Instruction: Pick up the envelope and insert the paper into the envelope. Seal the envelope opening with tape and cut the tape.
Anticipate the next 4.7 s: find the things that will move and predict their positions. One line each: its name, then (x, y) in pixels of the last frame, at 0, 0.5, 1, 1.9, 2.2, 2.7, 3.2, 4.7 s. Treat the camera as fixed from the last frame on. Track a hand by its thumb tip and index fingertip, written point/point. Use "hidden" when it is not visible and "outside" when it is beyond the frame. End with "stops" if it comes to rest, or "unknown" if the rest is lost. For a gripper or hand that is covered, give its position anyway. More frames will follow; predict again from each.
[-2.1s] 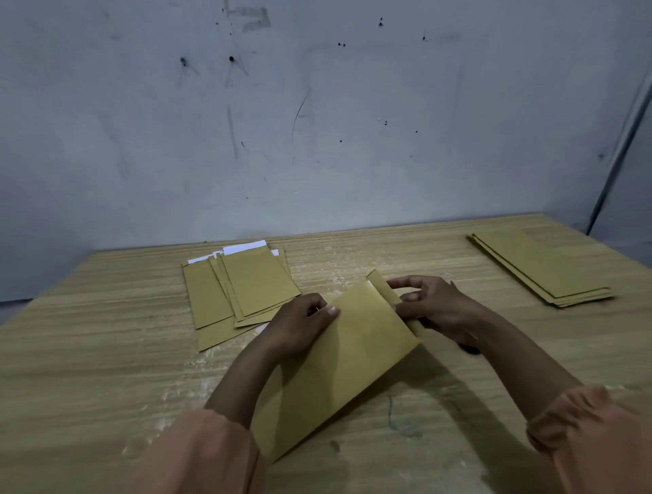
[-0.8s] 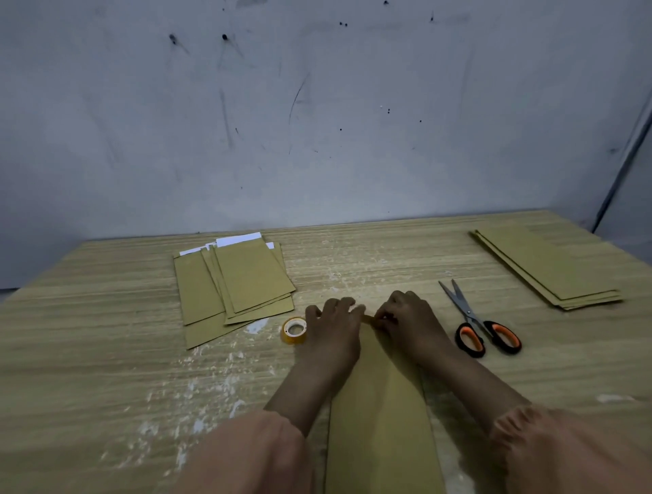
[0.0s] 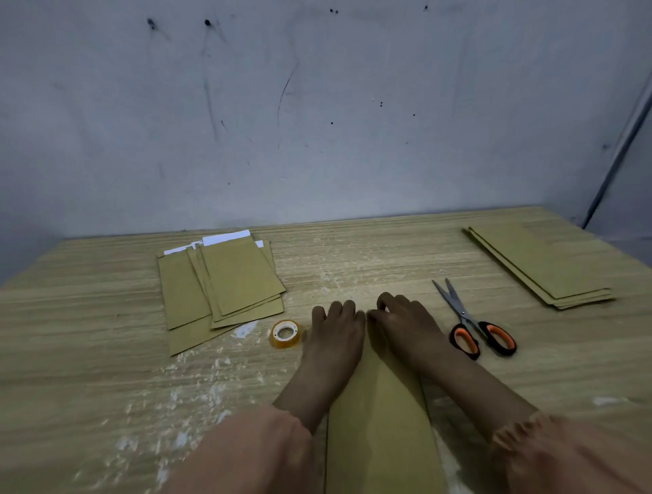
brown envelope: (379, 405) (377, 405) (378, 402) (373, 389) stops
roll of clear yellowish tape: (285, 333) (285, 333) (285, 333) (288, 333) (289, 328) (308, 305) (324, 300) (347, 295)
left hand: (352, 345)/(356, 345) (352, 335)/(358, 327) (351, 320)/(351, 311) (303, 329)/(289, 313) (300, 321)/(296, 311) (315, 300)/(313, 288) (324, 315)/(323, 313) (348, 277)/(342, 302)
right hand: (381, 313)/(363, 299) (373, 322)/(368, 306) (376, 322)/(371, 303) (370, 317)/(358, 301) (359, 314)/(353, 292) (344, 303)/(339, 285) (351, 292)/(337, 273) (390, 285)/(394, 304)

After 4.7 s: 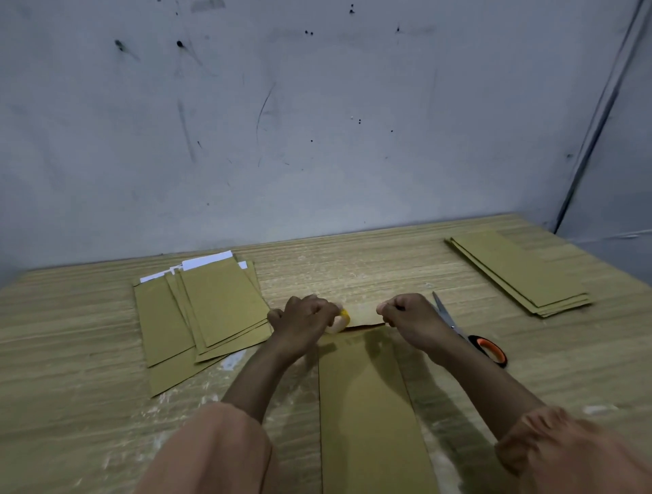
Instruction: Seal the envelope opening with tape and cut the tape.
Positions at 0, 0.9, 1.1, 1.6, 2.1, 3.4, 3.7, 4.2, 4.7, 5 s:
roll of clear yellowish tape: (337, 319) (315, 311) (317, 314) (317, 317) (318, 318) hidden hidden hidden hidden hidden
left hand: (337, 299)/(333, 327) (323, 303)/(308, 316) (329, 307)/(323, 308) (336, 311)/(326, 320) (337, 315)/(322, 321) (338, 319)/(317, 323) (337, 321)/(316, 322) stops
right hand: (380, 304)/(385, 324) (382, 306)/(389, 317) (382, 311)/(387, 320) (382, 320)/(388, 327) (381, 320)/(393, 327) (380, 324)/(392, 330) (380, 323)/(388, 333) (380, 319)/(383, 329) (385, 324)/(418, 303) (396, 307)/(403, 309)

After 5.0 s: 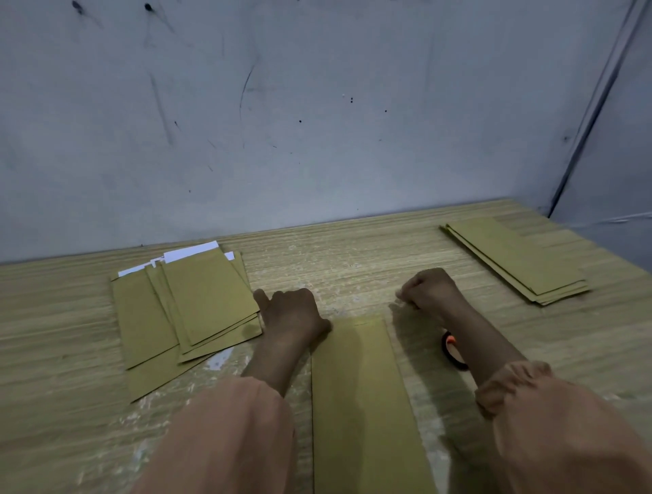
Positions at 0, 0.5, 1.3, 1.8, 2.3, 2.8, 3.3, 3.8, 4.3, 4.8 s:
brown envelope: (363, 403) (359, 398) (365, 397) (364, 399) (362, 399) (361, 401) (373, 385) (370, 384) (374, 397) (394, 425)
left hand: (326, 315)/(308, 316) (330, 312)/(310, 323) (305, 316)/(296, 315) (309, 313)/(295, 314) (304, 316)/(290, 321) (295, 315)/(286, 315) (297, 320)/(282, 325) (291, 320)/(283, 334) (290, 323)/(280, 334) (298, 314)/(289, 328)
right hand: (393, 298)/(400, 300) (331, 313)/(336, 314) (323, 323)/(335, 316) (319, 322)/(332, 316) (319, 323)/(332, 319) (314, 323)/(330, 318) (310, 325)/(327, 315) (308, 328)/(328, 314) (311, 324)/(323, 319) (446, 324)/(449, 320)

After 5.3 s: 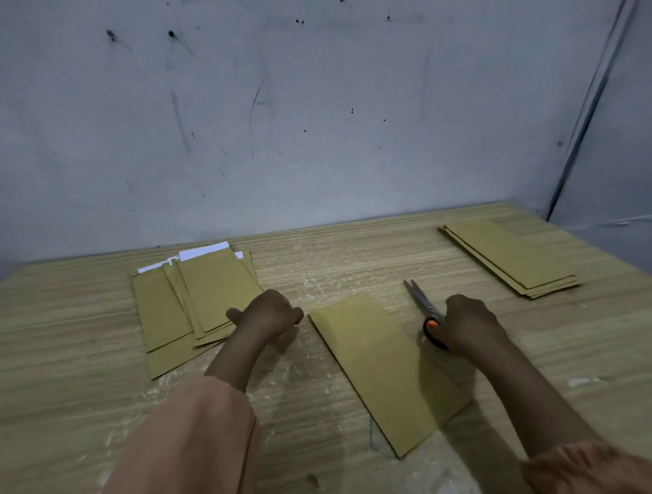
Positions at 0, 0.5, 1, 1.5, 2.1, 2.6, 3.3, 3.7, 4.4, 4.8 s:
scissors with black and orange handles: (434, 316) (356, 345) (350, 354) (337, 346) (337, 346) (338, 347) (335, 349) stops
left hand: (296, 307)/(289, 319) (295, 314)/(283, 328) (288, 308)/(280, 320) (287, 307)/(277, 321) (284, 313)/(274, 324) (282, 309)/(276, 322) (280, 305)/(275, 313) (282, 306)/(278, 315) (279, 305)/(276, 316) (280, 313)/(275, 321)
right hand: (433, 319)/(444, 312) (336, 346)/(348, 361) (347, 329)/(339, 378) (331, 320)/(327, 364) (330, 322)/(327, 364) (328, 322)/(325, 365) (317, 324)/(327, 362) (315, 321)/(323, 364) (308, 328)/(324, 367) (309, 330)/(324, 369)

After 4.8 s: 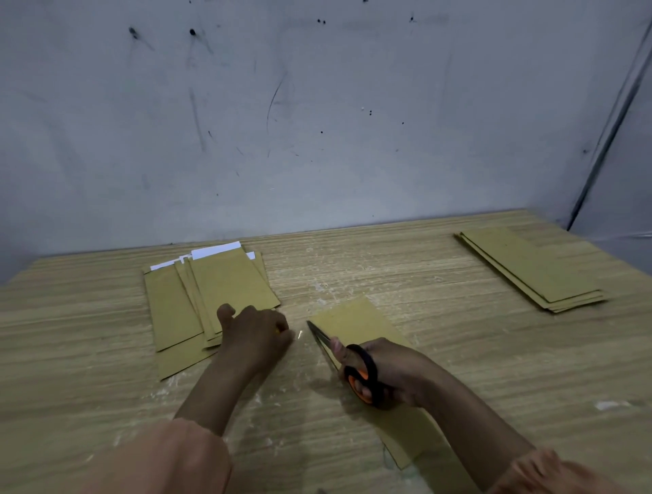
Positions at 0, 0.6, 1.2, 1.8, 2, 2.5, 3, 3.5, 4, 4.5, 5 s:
brown envelope: (380, 377) (380, 377) (380, 377) (380, 377) (380, 377) (391, 376) (394, 389) (393, 392) (404, 386) (422, 382) (433, 370)
roll of clear yellowish tape: hidden hidden (268, 358) hidden hidden hidden hidden hidden (271, 370) stops
scissors with black and orange handles: (348, 364) (350, 365) (350, 364) (355, 360) (366, 361) (435, 328) (429, 328) (447, 336) stops
left hand: (291, 318)/(286, 325) (273, 330)/(270, 337) (282, 340)/(271, 325) (315, 316)/(311, 312) (310, 314)/(315, 320) (329, 322)/(313, 312) (330, 329)/(317, 310) (326, 317)/(313, 313) (327, 295)/(327, 286) (334, 278)/(344, 286) (359, 283)/(363, 288)
right hand: (323, 338)/(336, 378) (322, 345)/(337, 381) (325, 344)/(338, 380) (337, 326)/(338, 378) (352, 325)/(350, 380) (421, 346)/(451, 335) (412, 315)/(415, 310) (385, 316)/(384, 326) (397, 302)/(401, 296) (422, 275)/(421, 270) (430, 270)/(430, 268)

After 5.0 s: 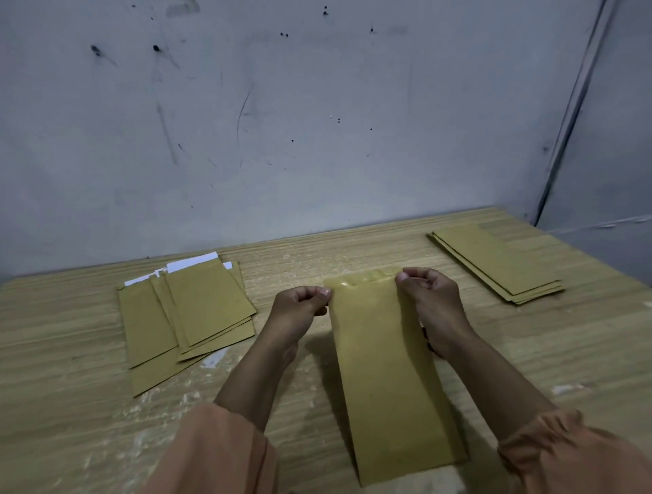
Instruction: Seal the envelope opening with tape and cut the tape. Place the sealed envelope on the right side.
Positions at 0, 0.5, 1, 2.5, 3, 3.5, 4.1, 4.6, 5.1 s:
brown envelope: (388, 367) (419, 315) (474, 274) (496, 257) stops
brown envelope: (209, 300) (209, 300) (209, 300) (208, 294) (216, 284) (259, 296) (303, 413) (315, 420) (314, 434)
white paper sheet: (192, 262) (192, 262) (192, 262) (192, 262) (200, 246) (233, 225) (356, 302) (373, 333) (370, 350)
left hand: (330, 287)/(333, 292) (380, 292)/(379, 284) (444, 261)/(437, 255) (208, 318)/(191, 313) (205, 310)/(195, 311) (236, 265)/(235, 271) (299, 351)/(305, 363) (316, 328)/(301, 365) (320, 341)/(311, 372)
right hand: (397, 270)/(397, 269) (433, 289)/(432, 274) (497, 261)/(502, 252) (241, 311)/(260, 308) (251, 286)/(255, 292) (299, 311)/(303, 313) (363, 297)/(350, 300) (367, 334)/(362, 335) (356, 358)/(357, 344)

